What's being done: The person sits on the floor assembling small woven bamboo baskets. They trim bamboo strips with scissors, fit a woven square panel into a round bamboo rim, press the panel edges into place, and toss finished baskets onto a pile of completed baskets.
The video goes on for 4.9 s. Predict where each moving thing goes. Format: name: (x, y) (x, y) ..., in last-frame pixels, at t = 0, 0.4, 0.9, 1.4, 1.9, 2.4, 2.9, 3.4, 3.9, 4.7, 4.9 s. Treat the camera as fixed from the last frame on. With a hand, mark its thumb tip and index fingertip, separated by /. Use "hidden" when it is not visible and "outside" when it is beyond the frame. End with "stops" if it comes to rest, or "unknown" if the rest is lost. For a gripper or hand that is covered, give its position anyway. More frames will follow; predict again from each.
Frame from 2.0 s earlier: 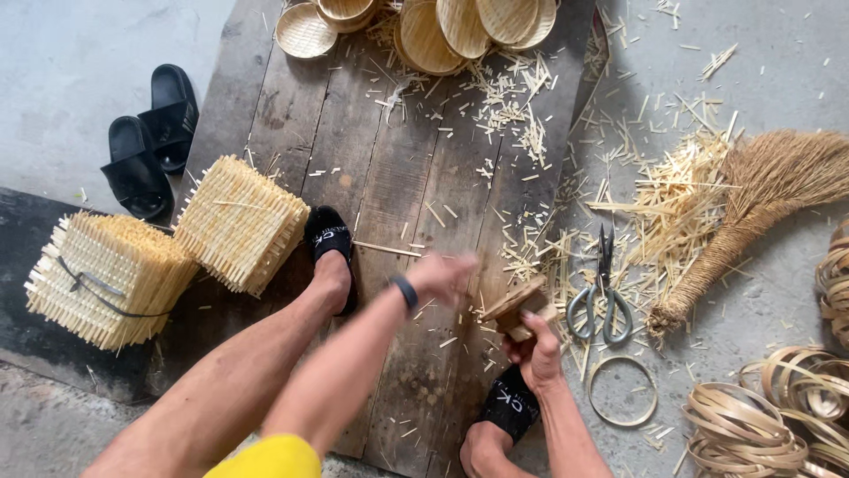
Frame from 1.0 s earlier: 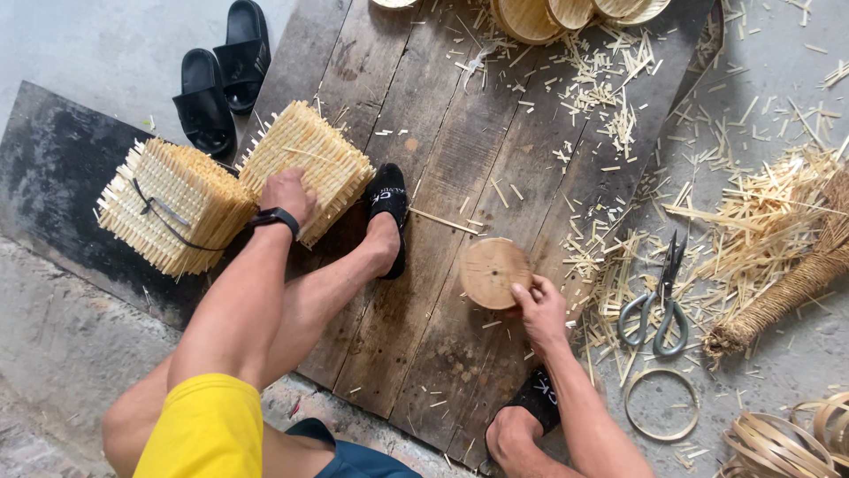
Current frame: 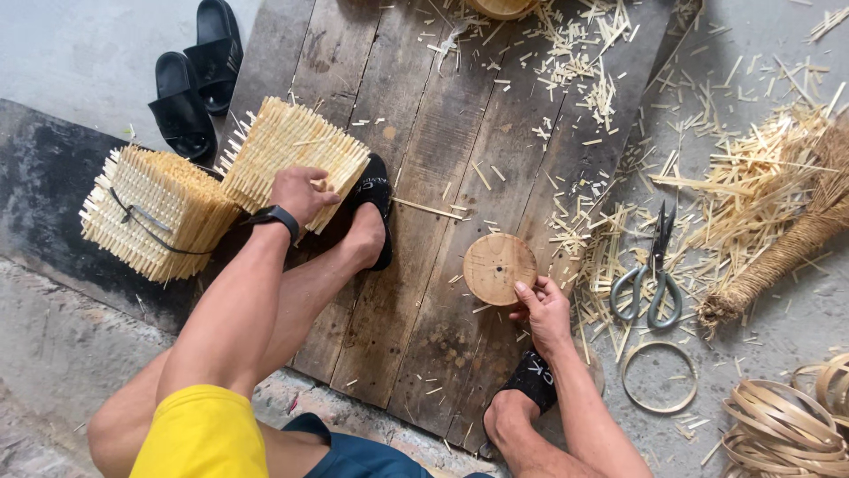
woven bamboo panel: (297, 159) (300, 113) (507, 265) (492, 261) (506, 261) stops
bamboo rim ring: (659, 377) (659, 377) (659, 377) (659, 377) (649, 367) (719, 336) (612, 404) (557, 366) (528, 281) (509, 263) (506, 260)
left hand: (336, 198)/(325, 173) (302, 139)/(307, 132) (478, 292)/(478, 262) (449, 255)/(439, 241) (442, 217)/(422, 188) (644, 316)/(661, 281) (554, 235)/(560, 269) (525, 197)/(518, 252) (502, 183)/(503, 214) (493, 206)/(490, 211) (478, 230)/(476, 225)
right hand: (520, 285)/(522, 278) (538, 273)/(544, 268) (528, 279)/(531, 276) (564, 287)/(571, 283) (662, 350)/(676, 352) (667, 282)/(660, 288) (568, 289)/(572, 268) (522, 255)/(537, 259) (604, 213)/(577, 244) (561, 255)/(557, 253) (547, 258)/(549, 256)

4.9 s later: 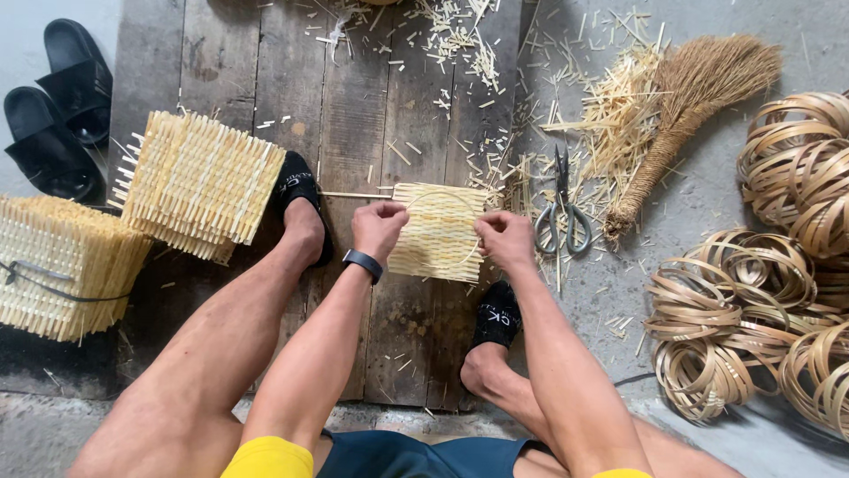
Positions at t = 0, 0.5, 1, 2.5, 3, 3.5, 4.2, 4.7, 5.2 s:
woven bamboo panel: (438, 231) (438, 231) (438, 231) (450, 234) (441, 236) (432, 241) (464, 256) (463, 245) (479, 227)
bamboo rim ring: (439, 230) (435, 235) (436, 235) (447, 235) (441, 239) (432, 241) (444, 247) (443, 235) (451, 227)
metal scissors: (562, 206) (562, 206) (562, 206) (562, 206) (562, 206) (562, 206) (553, 205) (555, 226) (529, 247)
left hand: (408, 212)/(404, 208) (402, 224)/(397, 219) (405, 223)/(398, 215) (450, 204)/(449, 202) (447, 199)/(442, 197) (409, 205)/(407, 218) (426, 290)/(438, 274) (438, 266)/(443, 220) (450, 273)/(437, 218)
right hand: (476, 223)/(477, 221) (467, 233)/(474, 227) (467, 229)/(474, 223) (459, 256)/(455, 270) (459, 216)/(470, 222) (414, 204)/(424, 211) (540, 238)/(559, 225) (543, 255)/(548, 247) (513, 265)/(512, 276)

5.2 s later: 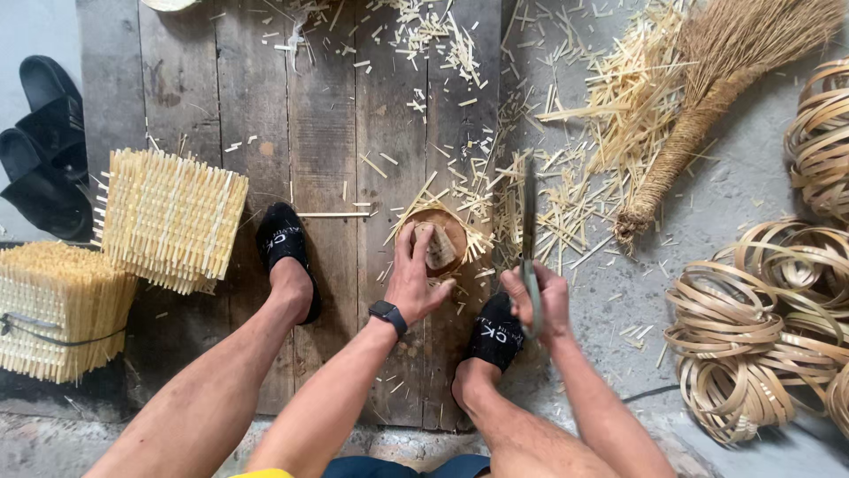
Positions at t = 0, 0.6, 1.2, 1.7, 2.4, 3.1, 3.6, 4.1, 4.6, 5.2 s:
round wooden mold with handle: (435, 243) (440, 238) (450, 243) (447, 246) (452, 249) (435, 246) (439, 249) stops
woven bamboo panel: (464, 242) (467, 240) (470, 251) (459, 221) (460, 219) (436, 215) (435, 217) (437, 218) hidden hidden
metal scissors: (528, 252) (512, 261) (510, 250) (517, 249) (507, 248) (511, 250) (509, 250) stops
left hand: (445, 282)/(426, 227) (462, 269)/(445, 224) (456, 271)/(443, 221) (436, 271)/(456, 232) (458, 278)/(469, 249) (446, 271)/(426, 222) (434, 271)/(446, 228) (455, 272)/(453, 233) (455, 281)/(466, 248) (442, 283)/(464, 267)
right hand: (509, 275)/(511, 285) (512, 277)/(540, 262) (527, 251)/(538, 248) (545, 254)/(548, 253) (521, 255)/(539, 245) (522, 256)/(540, 249) (530, 258)/(539, 246) (516, 254)/(538, 244) (509, 271)/(535, 251) (514, 259)/(537, 251)

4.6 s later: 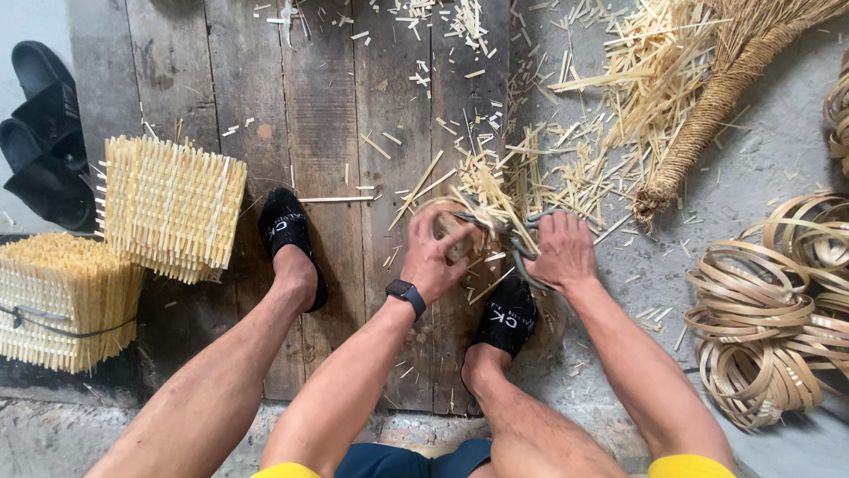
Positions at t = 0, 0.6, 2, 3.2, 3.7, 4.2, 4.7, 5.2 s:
round wooden mold with handle: (447, 232) (448, 234) (458, 241) (503, 239) (479, 224) (449, 225) stops
woven bamboo panel: hidden hidden (455, 268) (439, 240) hidden hidden hidden hidden
metal scissors: (512, 234) (513, 231) (574, 194) stops
left hand: (464, 264)/(474, 230) (451, 266)/(473, 249) (432, 252)/(439, 252) (421, 196)/(419, 210) (453, 196)/(461, 210) (267, 216)/(216, 183) (232, 219)/(205, 197) (205, 212)/(186, 192)
right hand: (520, 252)/(547, 231) (525, 240)/(549, 231) (484, 249)/(483, 252) (508, 246)/(499, 245) (509, 241)/(485, 225) (477, 241)/(472, 229) (485, 243)/(479, 244) (495, 243)/(487, 241)

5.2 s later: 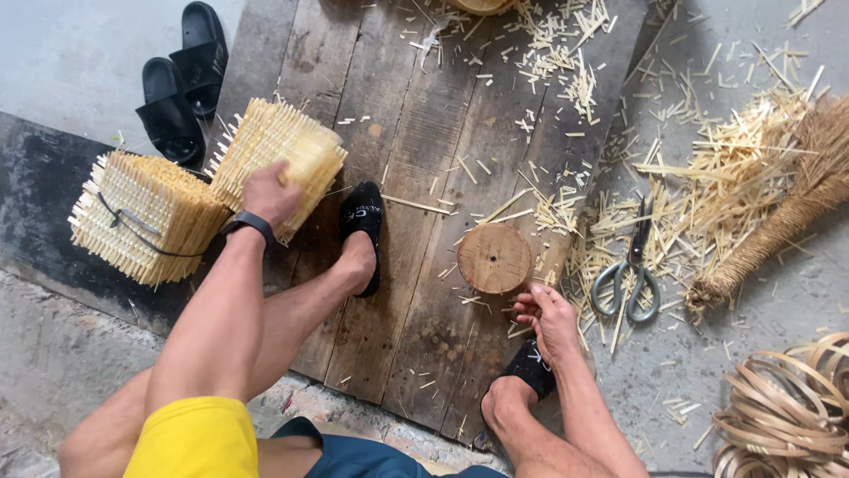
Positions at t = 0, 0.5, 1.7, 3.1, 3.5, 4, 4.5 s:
woven bamboo panel: (292, 166) (499, 258) (462, 237) (501, 249) stops
bamboo rim ring: hidden hidden (693, 418) (618, 333) (557, 343) (560, 339) (565, 317)
bundle of bamboo rings: (780, 409) (780, 409) (765, 385) (696, 415) stops
left hand: (294, 181)/(283, 160) (457, 316)/(490, 289) (428, 231)/(420, 219) (616, 310)/(643, 291) (548, 234)/(545, 284) (543, 225)/(557, 289) (542, 315)/(558, 302)
right hand: (538, 289)/(529, 286) (526, 275)/(529, 275) (651, 393)/(654, 388) (638, 333)/(627, 320) (572, 302)/(585, 291) (558, 284)/(571, 275) (585, 326)/(575, 309)

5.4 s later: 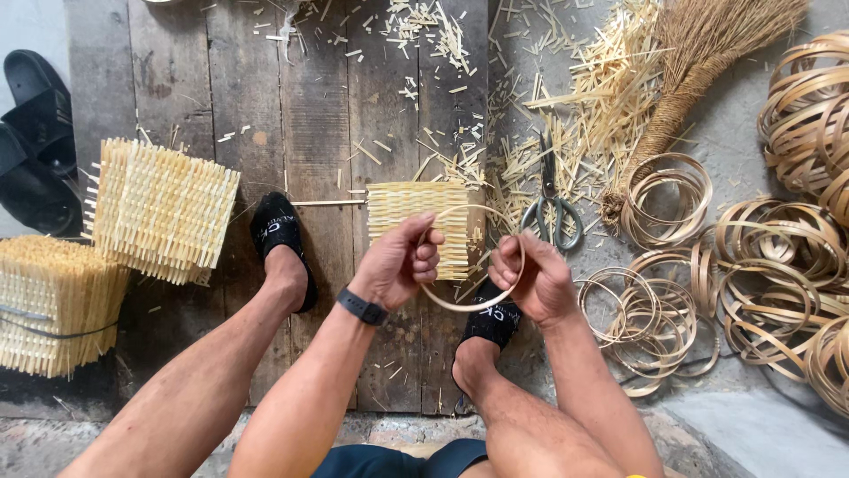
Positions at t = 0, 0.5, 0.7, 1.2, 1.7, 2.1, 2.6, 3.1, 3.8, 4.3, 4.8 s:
woven bamboo panel: (418, 226) (418, 226) (418, 226) (418, 226) (418, 226) (418, 226) (418, 226) (418, 226) (435, 223) (427, 231) (416, 234)
bamboo rim ring: (468, 258) (454, 231) (467, 270) (445, 256) (431, 230) (426, 227) (428, 227) (429, 235) (439, 232) (434, 239) (424, 238)
left hand: (424, 213)/(428, 235) (396, 205)/(402, 229) (432, 217)/(428, 236) (401, 213)/(402, 210) (393, 225)/(390, 219) (390, 223)/(384, 214) (392, 215)/(385, 212) (399, 221)/(392, 218) (434, 195)/(433, 193) (431, 193)/(431, 194) (395, 209)/(394, 214)
right hand: (530, 232)/(512, 252) (522, 228)/(500, 246) (513, 222)/(509, 251) (492, 237)/(487, 236) (464, 224)/(471, 217) (460, 219)/(465, 214) (460, 218)/(467, 211) (463, 215)/(471, 210) (438, 265)/(437, 281) (455, 212)/(462, 221) (407, 195)/(413, 195)

